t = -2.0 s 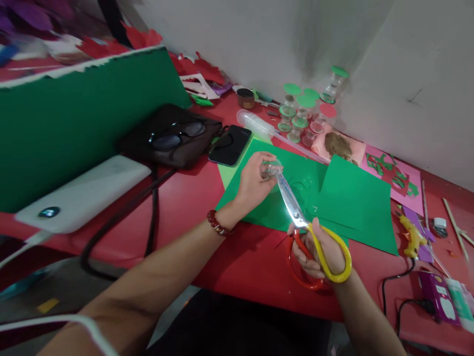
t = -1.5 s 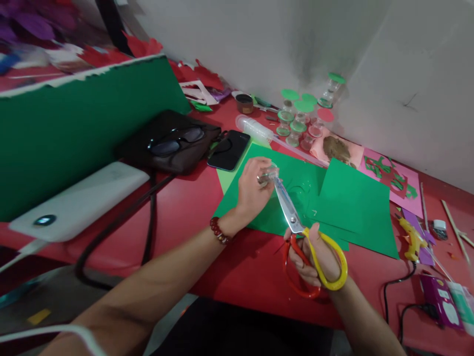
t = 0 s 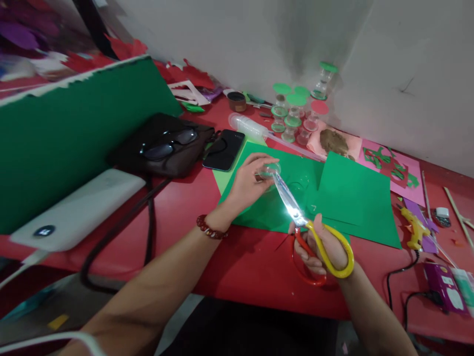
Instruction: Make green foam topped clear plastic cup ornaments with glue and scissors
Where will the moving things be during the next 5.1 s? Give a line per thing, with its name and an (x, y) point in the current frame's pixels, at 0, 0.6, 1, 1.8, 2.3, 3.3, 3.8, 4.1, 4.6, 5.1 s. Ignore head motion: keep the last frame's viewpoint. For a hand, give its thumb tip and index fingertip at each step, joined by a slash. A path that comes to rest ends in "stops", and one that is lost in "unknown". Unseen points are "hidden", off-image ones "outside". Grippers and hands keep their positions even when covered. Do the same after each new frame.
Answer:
left hand: (272, 181)/(278, 163) (273, 176)/(271, 164) (272, 174)/(270, 164) (279, 181)/(271, 165) (269, 171)/(271, 160) (269, 163)/(276, 150) (266, 159)/(279, 159) stops
right hand: (317, 211)/(284, 232) (314, 211)/(285, 233) (313, 210)/(282, 231) (316, 214)/(285, 230) (319, 216)/(282, 230) (313, 215)/(281, 230) (321, 210)/(285, 234) (321, 210)/(288, 235) (321, 209)/(287, 236) (319, 209)/(290, 239)

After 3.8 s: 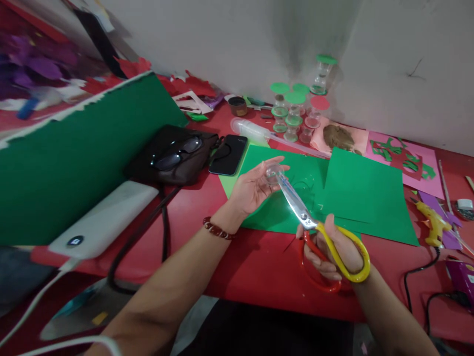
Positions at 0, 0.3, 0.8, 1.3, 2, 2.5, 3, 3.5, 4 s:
left hand: (268, 161)/(282, 159) (267, 159)/(282, 161) (268, 159)/(282, 162) (267, 159)/(280, 161) (266, 158)/(276, 158) (266, 161)/(275, 158) (263, 158)/(275, 159) (262, 159)/(266, 156) (260, 157)/(273, 160)

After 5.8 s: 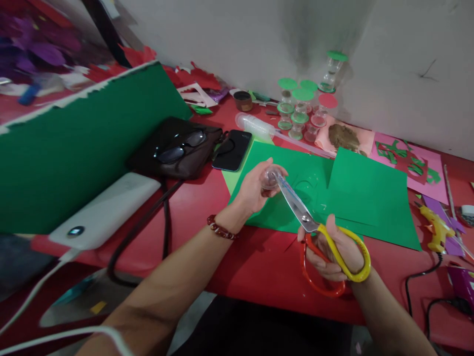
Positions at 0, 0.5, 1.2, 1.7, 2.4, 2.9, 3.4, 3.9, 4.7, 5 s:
scissors with red and yellow handles: (315, 231) (313, 231) (315, 229) (315, 232) (319, 230) (322, 228) (325, 225) (318, 232) (322, 233) (322, 233)
left hand: (276, 156)/(284, 177) (273, 158)/(281, 176) (276, 164)/(284, 182) (274, 167)/(284, 182) (281, 161)/(286, 182) (276, 164)/(288, 179) (274, 149)/(285, 171) (271, 150)/(286, 175) (281, 157)/(288, 188) (282, 159)/(287, 191)
right hand: (326, 211)/(295, 238) (322, 213)/(291, 234) (328, 209)/(295, 238) (324, 212)/(295, 239) (332, 208)/(303, 241) (330, 210)/(299, 237) (338, 205)/(305, 231) (339, 210)/(300, 242) stops

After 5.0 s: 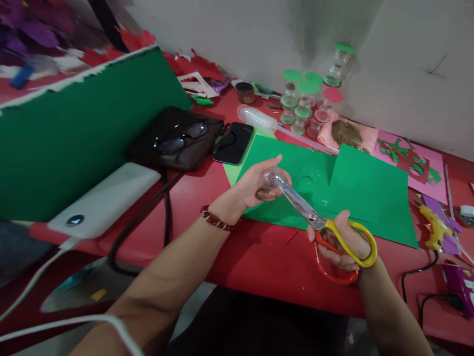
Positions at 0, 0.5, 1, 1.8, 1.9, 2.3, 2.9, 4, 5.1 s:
scissors with red and yellow handles: (324, 228) (343, 213) (368, 207) (368, 212) stops
small clear plastic cup: (272, 180) (272, 178) (285, 172) (308, 209) (308, 210) (331, 200) (341, 194) (315, 200) (282, 165)
small clear plastic cup: hidden hidden hidden (272, 180) (272, 180) (272, 180) (278, 162) (306, 197) (284, 175)
left hand: (285, 153)/(289, 186) (282, 151)/(288, 180) (282, 153)/(296, 160) (316, 194)/(315, 201) (318, 198)/(317, 201) (282, 175)/(285, 164) (272, 151)/(278, 152) (311, 215)/(312, 188) (295, 172)/(283, 165)
right hand: (339, 204)/(299, 237) (355, 198)/(319, 217) (363, 210)/(369, 202) (305, 216)/(304, 198) (301, 218)/(306, 202) (333, 197)/(330, 201) (338, 197)/(335, 199) (312, 210)/(306, 213) (364, 226)/(369, 211)

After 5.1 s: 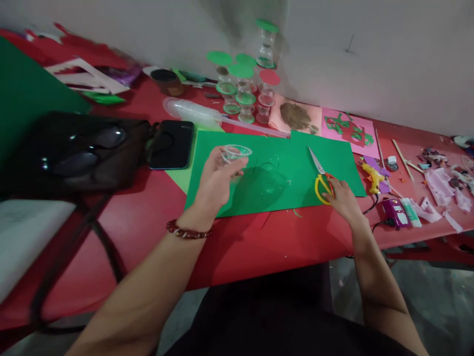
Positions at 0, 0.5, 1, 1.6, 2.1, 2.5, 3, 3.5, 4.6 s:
scissors with red and yellow handles: (324, 179) (307, 209) (294, 232) stops
small clear plastic cup: (234, 155) (207, 144) (199, 146) (227, 155) (255, 175) (262, 183) (234, 160) (237, 158) (191, 154)
small clear plastic cup: (233, 162) (208, 159) (203, 160) (224, 164) (254, 178) (261, 186) (235, 173) (231, 166) (186, 168)
cut green foam sheet: (326, 163) (326, 163) (326, 163) (326, 163) (320, 168) (316, 165) (344, 146) (378, 182) (369, 188)
small green foam offcut: hidden hidden hidden hidden hidden hidden (294, 168) (292, 186) (345, 178)
left hand: (249, 159)/(236, 155) (221, 145)/(202, 150) (214, 144)/(192, 149) (241, 161)/(221, 154) (265, 184)/(255, 174) (271, 189)/(262, 185) (249, 163)/(233, 159) (249, 166)/(236, 154) (207, 164)/(189, 154)
right hand: (325, 192)/(327, 179) (326, 220)/(311, 203) (311, 226)/(302, 221) (344, 177)/(352, 168) (314, 199)/(317, 180) (349, 186)/(356, 178) (362, 192)/(364, 184) (387, 208)/(396, 207) (357, 181)/(360, 177)

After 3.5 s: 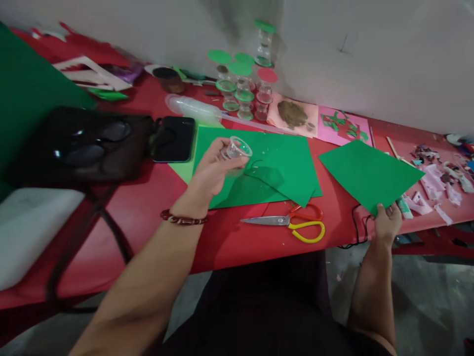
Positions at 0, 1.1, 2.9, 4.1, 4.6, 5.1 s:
small clear plastic cup: (236, 150) (192, 147) (169, 140) (192, 149) (175, 144) (128, 133)
small clear plastic cup: (231, 155) (193, 157) (176, 155) (193, 159) (184, 157) (152, 149)
large green foam sheet: (257, 168) (257, 168) hidden hidden hidden (323, 133)
cut green foam sheet: (370, 174) (358, 176) stops
small green foam offcut: (289, 178) (339, 172) (331, 168) stops
left hand: (248, 158)/(235, 147) (207, 156)/(190, 146) (190, 149)/(173, 139) (208, 154)/(195, 148) (193, 146)/(176, 145) (139, 125)/(133, 132)
right hand: (379, 201)/(388, 200) (351, 175)/(355, 171) unknown

